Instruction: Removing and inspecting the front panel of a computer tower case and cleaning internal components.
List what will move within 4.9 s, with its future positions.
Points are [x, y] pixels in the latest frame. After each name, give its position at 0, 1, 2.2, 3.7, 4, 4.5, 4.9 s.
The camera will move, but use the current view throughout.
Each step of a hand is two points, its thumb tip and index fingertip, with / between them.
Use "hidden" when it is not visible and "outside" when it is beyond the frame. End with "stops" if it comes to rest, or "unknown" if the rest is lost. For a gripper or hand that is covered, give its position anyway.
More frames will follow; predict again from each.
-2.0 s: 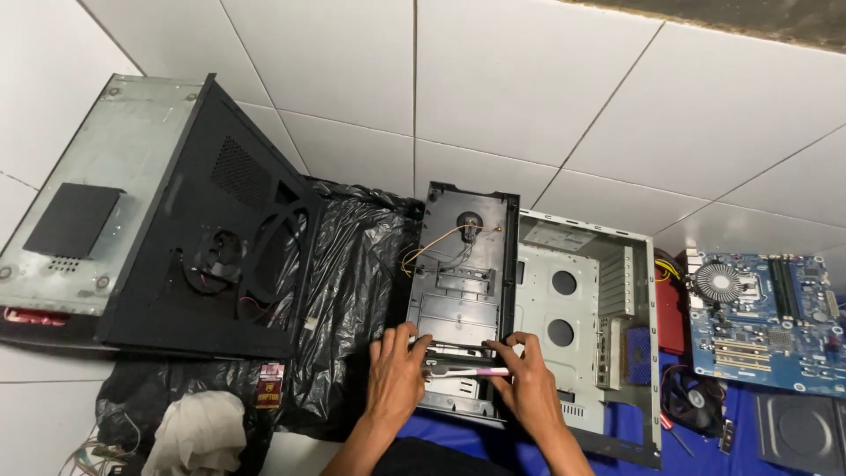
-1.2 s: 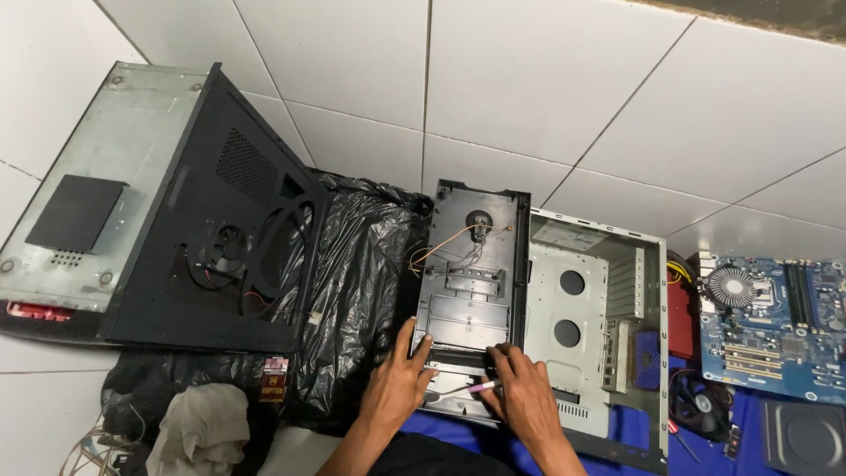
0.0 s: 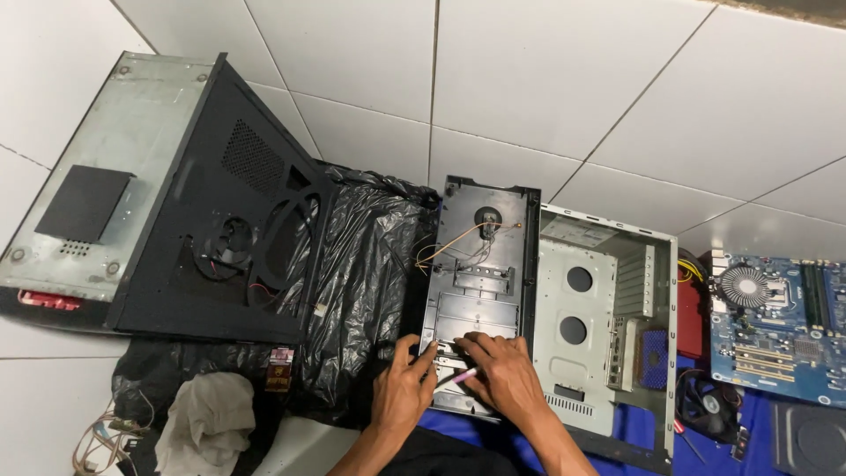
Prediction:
pink and white toothbrush: [465, 376] [504, 381] [493, 364] [477, 375] [470, 364] [465, 361] [459, 361]
black drive bay cover: [455, 353] [474, 356] [471, 354] [467, 350] [464, 347] stops
left hand: [434, 370]/[436, 346] [446, 359]/[441, 328] [442, 352]/[441, 340] [441, 359]/[441, 338] [426, 373]/[437, 347] [421, 373]/[431, 355] [418, 375]/[433, 356]
right hand: [456, 375]/[458, 340] [516, 381]/[509, 362] [510, 374]/[507, 367] [491, 373]/[486, 359] [486, 363]/[484, 359] [471, 358]/[483, 353] [459, 352]/[473, 351]

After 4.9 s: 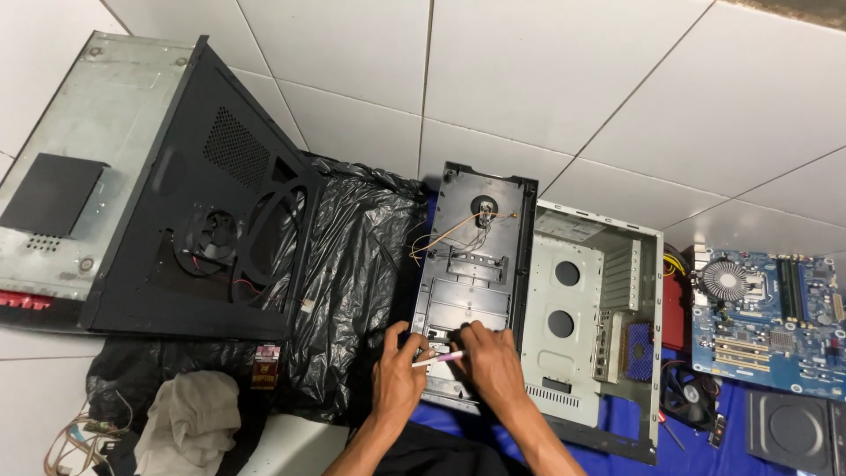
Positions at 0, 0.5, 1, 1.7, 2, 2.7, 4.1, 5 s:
pink and white toothbrush: [449, 356] [452, 368] [462, 373] [467, 348] [459, 358] [456, 382] [525, 358] [491, 354]
black drive bay cover: [449, 341] [454, 342] [461, 340] [449, 342] [448, 344] [439, 358] [465, 355] [461, 353]
left hand: [409, 371]/[423, 352] [410, 371]/[425, 352] [414, 372]/[427, 354] [427, 355]/[422, 354] [416, 364]/[419, 353] [422, 359]/[417, 328] [451, 349]/[453, 339] [444, 357]/[432, 322]
right hand: [449, 347]/[464, 346] [472, 367]/[464, 351] [498, 389]/[486, 348] [475, 356]/[479, 334] [477, 359]/[478, 353] [447, 374]/[453, 368] [491, 382]/[495, 369] [482, 377]/[486, 346]

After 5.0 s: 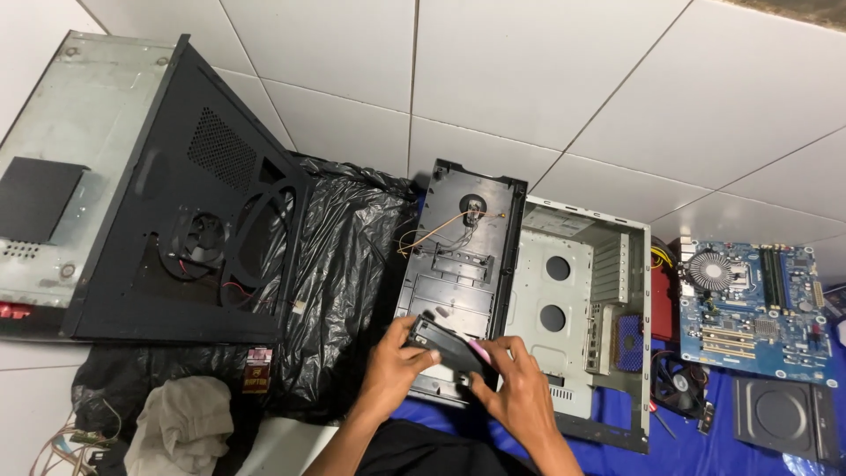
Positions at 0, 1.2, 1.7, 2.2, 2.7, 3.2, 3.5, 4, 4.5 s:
pink and white toothbrush: [481, 350] [491, 266] stops
left hand: [435, 355]/[422, 321] [425, 353]/[428, 324] [423, 350]/[430, 324] [441, 353]/[439, 318] [430, 346]/[429, 315] stops
right hand: [473, 374]/[477, 342] [453, 362]/[458, 333] [466, 361]/[466, 326] [496, 353]/[479, 321] [476, 353]/[471, 318] [487, 350]/[488, 320] [490, 351]/[489, 321] [485, 347]/[487, 320] [480, 351]/[487, 324]

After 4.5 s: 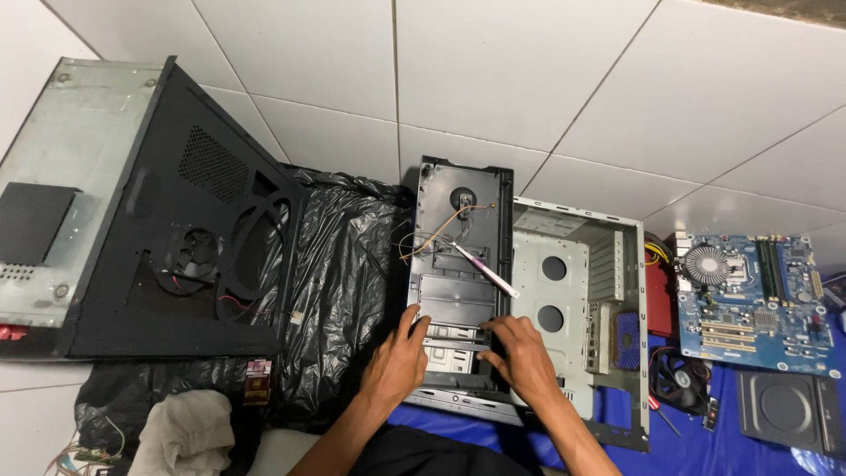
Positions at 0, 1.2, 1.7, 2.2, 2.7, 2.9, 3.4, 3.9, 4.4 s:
black drive bay cover: [455, 342] [448, 333] [444, 330] [440, 334] stops
left hand: [420, 351]/[427, 320] [421, 350]/[420, 312] [417, 341]/[404, 305] [417, 351]/[399, 318] [422, 354]/[413, 323] [422, 356]/[415, 324] [417, 336]/[412, 321] [412, 333]/[413, 319] [411, 335]/[411, 320]
right hand: [478, 352]/[483, 325] [472, 352]/[478, 318] [456, 343]/[467, 316] [439, 347]/[438, 311] [444, 345]/[440, 329] [446, 345]/[449, 344] [442, 345]/[447, 346] [461, 356]/[445, 347] [466, 359]/[443, 347]

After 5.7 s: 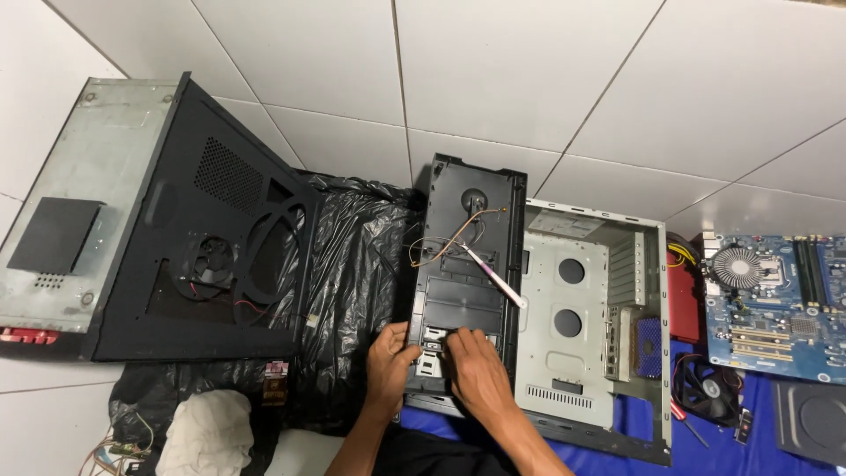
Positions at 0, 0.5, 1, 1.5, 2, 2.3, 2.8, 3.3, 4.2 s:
black drive bay cover: [443, 344] [445, 341] [461, 344] [458, 344] [457, 339] [455, 339] [455, 339] [451, 339] [470, 348]
left hand: [419, 350]/[419, 326] [425, 338]/[421, 328] [424, 335]/[420, 328] [423, 337]/[420, 332] [420, 336]/[418, 333] [420, 337]/[419, 337] [414, 329]/[404, 346] [413, 327]/[400, 319] [428, 334]/[424, 342]
right hand: [464, 359]/[453, 352] [449, 346]/[452, 348] [503, 345]/[512, 337] [496, 347]/[514, 330] [487, 358]/[495, 329] [489, 351]/[494, 323] [497, 347]/[491, 327] [492, 336]/[492, 326] [510, 342]/[512, 354]

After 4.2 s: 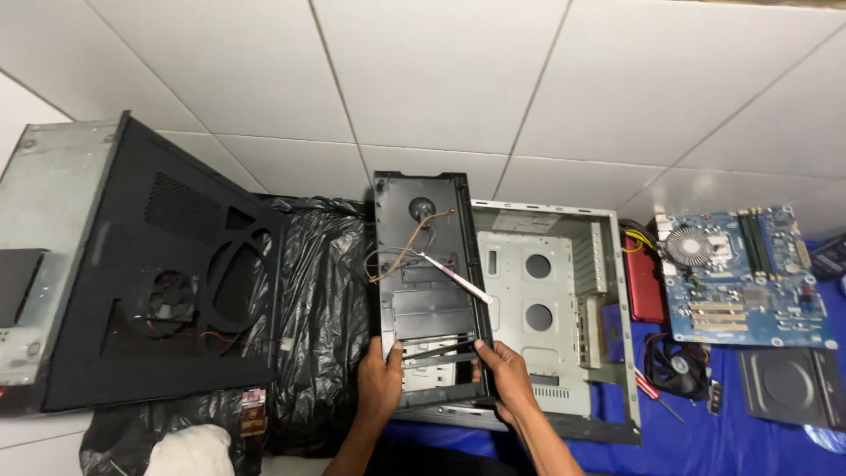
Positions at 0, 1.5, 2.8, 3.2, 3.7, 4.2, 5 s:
black computer case front panel: [431, 287] [497, 309] [495, 309] [501, 307] [500, 302] [507, 300] [520, 297]
black drive bay cover: [439, 352] [496, 374] [496, 374] [496, 371] [508, 369] [512, 366] [518, 364]
left hand: [397, 343]/[394, 352] [546, 379]/[548, 378] [533, 378]/[542, 383] [540, 378]/[546, 382] [470, 373]/[468, 363] [472, 365]/[469, 363] [477, 368]/[477, 359]
right hand: [477, 341]/[480, 352] [553, 367]/[546, 358] [549, 371]/[546, 360] [550, 372]/[552, 364] [550, 371]/[553, 364] [553, 370]/[555, 362] [559, 370]/[562, 361]

